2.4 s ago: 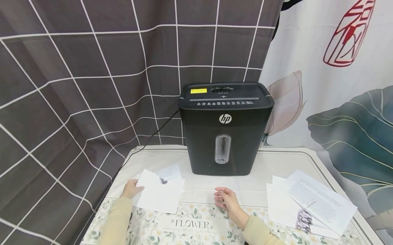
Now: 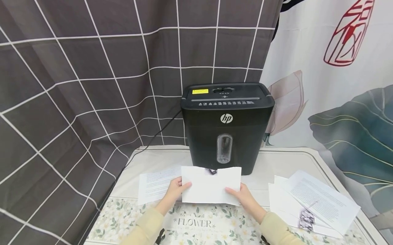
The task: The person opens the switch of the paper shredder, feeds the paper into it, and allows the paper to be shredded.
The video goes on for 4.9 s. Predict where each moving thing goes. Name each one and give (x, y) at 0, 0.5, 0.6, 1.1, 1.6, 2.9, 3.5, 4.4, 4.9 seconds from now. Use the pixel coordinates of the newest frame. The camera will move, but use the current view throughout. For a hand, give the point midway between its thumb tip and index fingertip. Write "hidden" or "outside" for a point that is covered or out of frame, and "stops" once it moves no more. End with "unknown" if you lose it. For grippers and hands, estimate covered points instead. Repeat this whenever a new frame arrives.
torn white paper with dark picture fragment: (211, 185) (218, 180) (219, 178) (222, 164) (221, 142) (225, 78) (226, 83) (226, 88) (226, 91)
left hand: (192, 181) (199, 176) (200, 175) (200, 162) (196, 140) (200, 75) (203, 79) (204, 90) (203, 91)
right hand: (229, 185) (237, 180) (238, 179) (244, 166) (249, 145) (256, 80) (255, 84) (256, 94) (256, 93)

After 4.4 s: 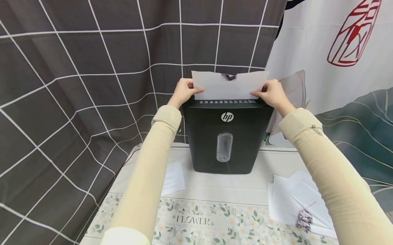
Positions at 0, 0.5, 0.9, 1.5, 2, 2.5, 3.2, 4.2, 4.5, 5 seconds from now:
torn white paper with dark picture fragment: (228, 86) (228, 90) (227, 93) (227, 98) hidden hidden hidden hidden hidden hidden
torn half sheet with printed text: (173, 180) (173, 180) (173, 180) (173, 180) (173, 180) (173, 180) (173, 180) (173, 180) (173, 180) (160, 183)
left hand: (206, 88) (205, 89) (205, 87) (204, 89) (203, 91) (196, 95) (190, 121) (162, 161) (151, 172) (145, 180)
right hand: (258, 93) (258, 92) (256, 88) (254, 89) (251, 88) (242, 95) (230, 125) (208, 156) (200, 168) (193, 175)

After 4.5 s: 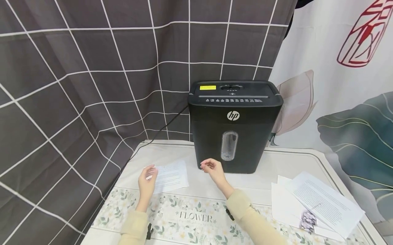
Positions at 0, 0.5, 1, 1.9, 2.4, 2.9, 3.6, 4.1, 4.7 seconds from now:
torn half sheet with printed text: (168, 178) (167, 177) (167, 177) (170, 175) (173, 174) (177, 176) (190, 171) (200, 169) (211, 160)
left hand: (156, 168) (150, 175) (150, 180) (153, 182) (156, 179) (160, 180) (172, 175) (181, 169) (187, 161)
right hand: (204, 165) (198, 173) (196, 176) (195, 177) (194, 177) (197, 181) (212, 176) (223, 174) (238, 167)

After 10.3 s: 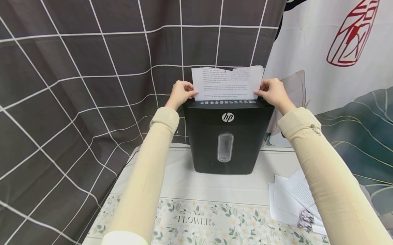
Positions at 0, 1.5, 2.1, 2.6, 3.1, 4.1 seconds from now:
torn half sheet with printed text: (227, 85) (226, 97) hidden hidden hidden hidden
left hand: (199, 91) (205, 89) (209, 90) (214, 87) (227, 96) (240, 149)
right hand: (261, 91) (256, 90) (255, 90) (260, 90) (269, 97) (302, 145)

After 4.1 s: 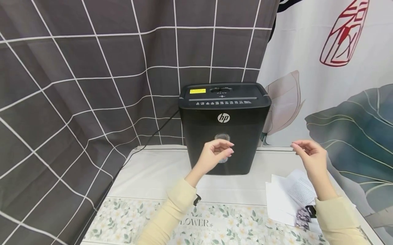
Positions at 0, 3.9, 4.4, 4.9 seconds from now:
white sheet with dense printed text: (304, 189) (267, 182) (258, 179) (244, 171)
left hand: (235, 149) (253, 189) (243, 183) (243, 185)

